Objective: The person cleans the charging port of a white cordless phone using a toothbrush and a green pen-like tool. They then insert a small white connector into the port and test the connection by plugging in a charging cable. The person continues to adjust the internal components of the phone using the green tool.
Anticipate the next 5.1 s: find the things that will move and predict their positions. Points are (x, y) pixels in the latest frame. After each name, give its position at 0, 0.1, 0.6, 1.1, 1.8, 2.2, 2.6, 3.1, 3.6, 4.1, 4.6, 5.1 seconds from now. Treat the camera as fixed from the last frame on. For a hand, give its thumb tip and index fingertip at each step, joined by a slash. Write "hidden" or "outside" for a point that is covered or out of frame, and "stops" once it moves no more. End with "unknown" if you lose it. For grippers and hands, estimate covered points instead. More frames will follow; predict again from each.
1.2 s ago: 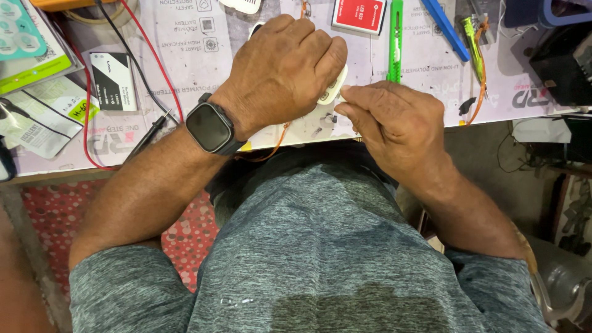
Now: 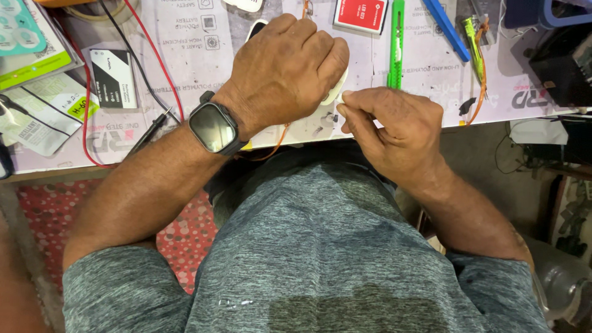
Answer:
white phone: (334, 88) (334, 88) (334, 85) (331, 85) (328, 82) (326, 78) (321, 66) (308, 58) stops
white charging cable: (341, 102) (341, 100) (340, 96) (353, 102) (362, 116) (436, 106) hidden hidden hidden hidden hidden hidden
green utility knife: (396, 44) (396, 44) (396, 44) (396, 44) (396, 44) (396, 44) (400, 36) (439, 135) (404, 148) (393, 145) (408, 154) (397, 154)
left hand: (326, 64)/(326, 50) (326, 64)/(326, 50) (325, 62)/(325, 48) (322, 61)/(328, 44) (320, 63)/(324, 47) (317, 59)/(329, 43) (320, 64)/(325, 43) (329, 63)/(315, 26) (334, 51)/(309, 24) (335, 48)/(311, 20) (339, 50)/(314, 22) (349, 67)/(309, 25)
right hand: (341, 105)/(348, 98) (342, 105)/(349, 99) (341, 102)/(348, 94) (335, 103)/(351, 86) (350, 115)/(358, 108) (405, 98)/(414, 87) (397, 58)/(415, 54) (391, 102)/(406, 63) (351, 110)/(374, 94) (342, 106)/(361, 89) (348, 104)/(358, 88) (342, 106)/(355, 93)

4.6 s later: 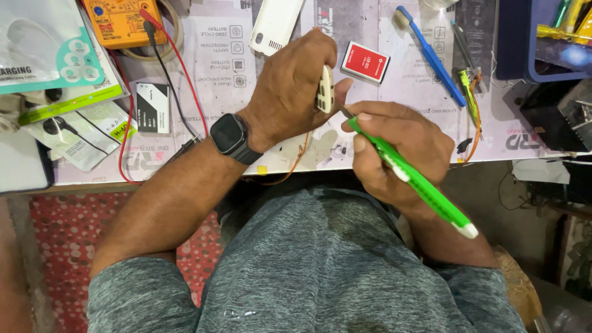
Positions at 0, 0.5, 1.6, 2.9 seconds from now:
green utility knife: (410, 174) (401, 174) (393, 179) (392, 173)
left hand: (351, 83)/(332, 60) (359, 97)/(328, 62) (363, 96)/(327, 65) (359, 106)/(327, 67)

